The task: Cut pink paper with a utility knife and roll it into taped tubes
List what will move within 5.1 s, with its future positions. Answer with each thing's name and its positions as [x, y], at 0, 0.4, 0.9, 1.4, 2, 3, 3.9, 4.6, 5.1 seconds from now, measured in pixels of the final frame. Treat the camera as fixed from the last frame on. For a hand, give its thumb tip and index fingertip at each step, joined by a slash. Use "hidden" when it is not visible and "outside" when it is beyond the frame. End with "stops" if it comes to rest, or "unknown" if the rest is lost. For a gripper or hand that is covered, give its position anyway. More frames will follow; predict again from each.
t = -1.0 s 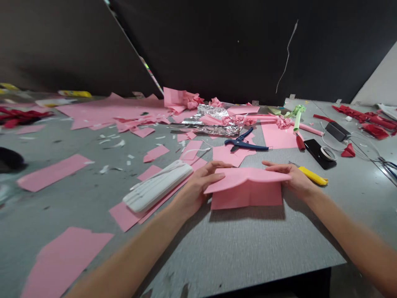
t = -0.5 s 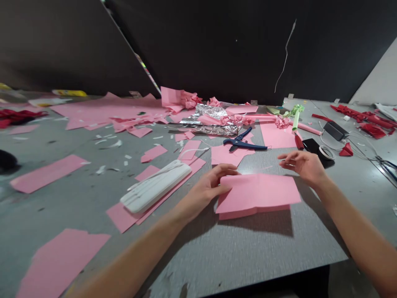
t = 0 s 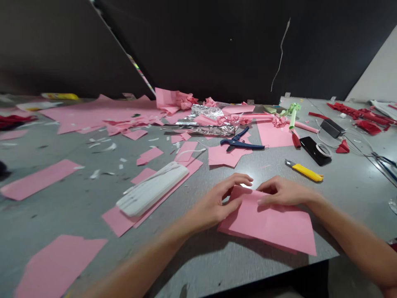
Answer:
folded pink paper sheet: [268, 219] [261, 201] [259, 211] [258, 212] [257, 213] [260, 201] [258, 198] [257, 198] [257, 203]
left hand: [241, 199]/[251, 187] [224, 169]/[233, 174] [246, 184]/[237, 200] [245, 184]/[236, 205] [243, 183]/[237, 203] [257, 193]/[258, 192] [255, 193]/[259, 192] [253, 190]/[258, 193] [252, 193]/[256, 201]
right hand: [255, 207]/[260, 206] [258, 188]/[255, 187] [253, 197]/[254, 198] [250, 201]/[253, 202] [248, 203]/[254, 202] [253, 188]/[259, 190] [251, 192]/[256, 192] [251, 192]/[255, 193] [258, 179]/[258, 186]

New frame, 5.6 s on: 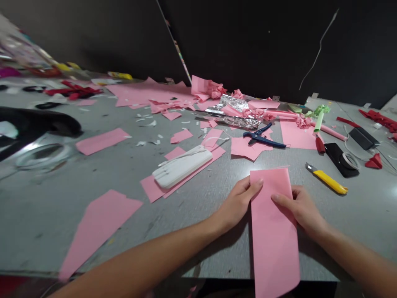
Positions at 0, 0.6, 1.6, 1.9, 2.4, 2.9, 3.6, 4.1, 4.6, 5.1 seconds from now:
folded pink paper sheet: [274, 225] [274, 227] [272, 226] [271, 224] [276, 203] [275, 202] [265, 188] [262, 183] [259, 181] [258, 179]
left hand: [267, 179]/[268, 191] [264, 177]/[267, 188] [261, 175]/[266, 189] [267, 181]/[271, 186] [277, 193]/[278, 189] [275, 191]/[277, 188] [260, 177]/[263, 178] [257, 175]/[257, 179] [256, 174]/[255, 176] [252, 171]/[255, 172]
right hand: [269, 194]/[270, 202] [268, 198]/[273, 207] [269, 198]/[273, 205] [269, 194]/[273, 202] [279, 181]/[280, 190] [279, 182]/[279, 190] [278, 182]/[284, 200] [275, 184]/[284, 203] [271, 193]/[276, 211] [270, 192]/[279, 212]

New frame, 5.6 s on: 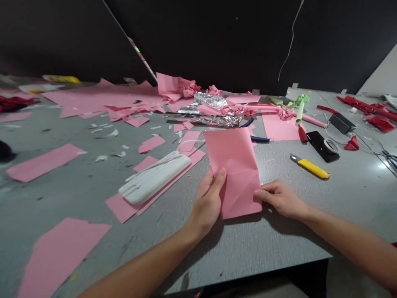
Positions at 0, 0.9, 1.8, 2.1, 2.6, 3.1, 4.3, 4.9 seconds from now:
folded pink paper sheet: [236, 172] [227, 166] [246, 181] [247, 182] [246, 184] [247, 184] [250, 187] [251, 188]
left hand: [226, 167]/[232, 168] [217, 162]/[220, 169] [239, 172]/[242, 174] [240, 174]/[243, 177] [241, 175]/[244, 177] [242, 175]/[244, 178] [243, 177]/[249, 177] [244, 178]/[251, 177]
right hand: [251, 192]/[262, 208] [250, 193]/[251, 211] [258, 180]/[265, 196] [259, 178]/[268, 195] [261, 177]/[265, 192] [263, 175]/[264, 188] [266, 171]/[266, 186] [267, 170]/[271, 187]

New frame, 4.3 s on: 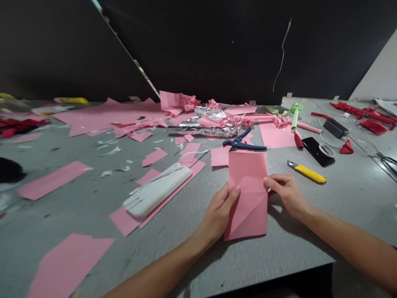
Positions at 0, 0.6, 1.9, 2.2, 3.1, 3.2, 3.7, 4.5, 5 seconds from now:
folded pink paper sheet: [248, 194] [249, 195] [251, 198] [252, 199] [253, 201] [252, 201] [251, 201] [251, 202] [250, 198]
left hand: [242, 185]/[247, 184] [242, 186]/[249, 185] [244, 188]/[249, 192] [245, 189]/[249, 196] [246, 190]/[248, 199] [246, 190]/[248, 199] [246, 191]/[248, 199] [246, 190]/[247, 200] [244, 188]/[249, 191]
right hand: [263, 178]/[264, 192] [263, 177]/[268, 193] [268, 172]/[271, 188] [269, 171]/[270, 186] [272, 167]/[271, 180] [272, 167]/[272, 178] [273, 167]/[270, 175] [270, 169]/[273, 187] [256, 190]/[256, 200]

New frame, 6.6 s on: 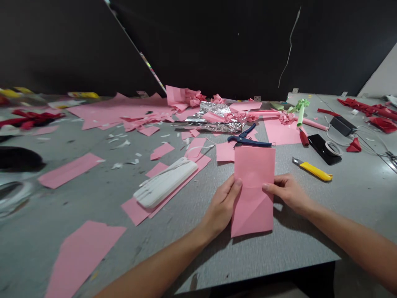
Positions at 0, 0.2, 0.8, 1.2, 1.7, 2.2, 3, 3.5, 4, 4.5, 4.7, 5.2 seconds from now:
folded pink paper sheet: [254, 190] [256, 183] [254, 182] [255, 181] [255, 170] [246, 163] [242, 161] [246, 176] [254, 174] [255, 172] [256, 171] [248, 165]
left hand: [244, 177]/[251, 181] [243, 177]/[246, 186] [241, 177]/[237, 190] [240, 176]/[236, 192] [249, 181]/[253, 183] [240, 176]/[244, 180] [235, 172]/[238, 181] [231, 175]/[232, 184] [239, 173]/[241, 188] [250, 179]/[252, 185] [249, 179]/[250, 188] [237, 173]/[239, 186]
right hand: [260, 186]/[260, 194] [262, 181]/[263, 190] [266, 175]/[266, 187] [264, 177]/[265, 187] [264, 177]/[262, 187] [259, 184]/[267, 198] [256, 190]/[254, 202] [264, 179]/[265, 177] [258, 188]/[260, 195] [260, 186]/[259, 189] [260, 186]/[259, 188] [253, 195]/[258, 204]

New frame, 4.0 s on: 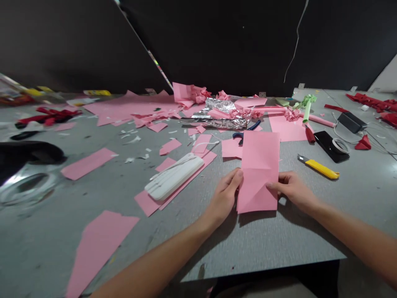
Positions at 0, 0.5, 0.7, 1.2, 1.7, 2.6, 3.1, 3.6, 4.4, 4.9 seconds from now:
folded pink paper sheet: [259, 171] [260, 168] [261, 167] [253, 161] [248, 158] [243, 155] [250, 160] [256, 162] [265, 170] [263, 180]
left hand: [244, 169]/[246, 184] [255, 175]/[257, 181] [254, 175]/[255, 184] [242, 169]/[244, 182] [237, 168]/[239, 183] [234, 166]/[236, 180] [239, 170]/[243, 180] [243, 173]/[248, 182] [251, 178]/[250, 192] [251, 178]/[251, 190]
right hand: [263, 184]/[265, 191] [265, 183]/[264, 185] [265, 182]/[264, 185] [258, 191]/[263, 200] [259, 188]/[260, 201] [259, 193]/[259, 201] [264, 185]/[270, 199] [268, 178]/[274, 194] [276, 168]/[279, 181] [277, 167]/[280, 181]

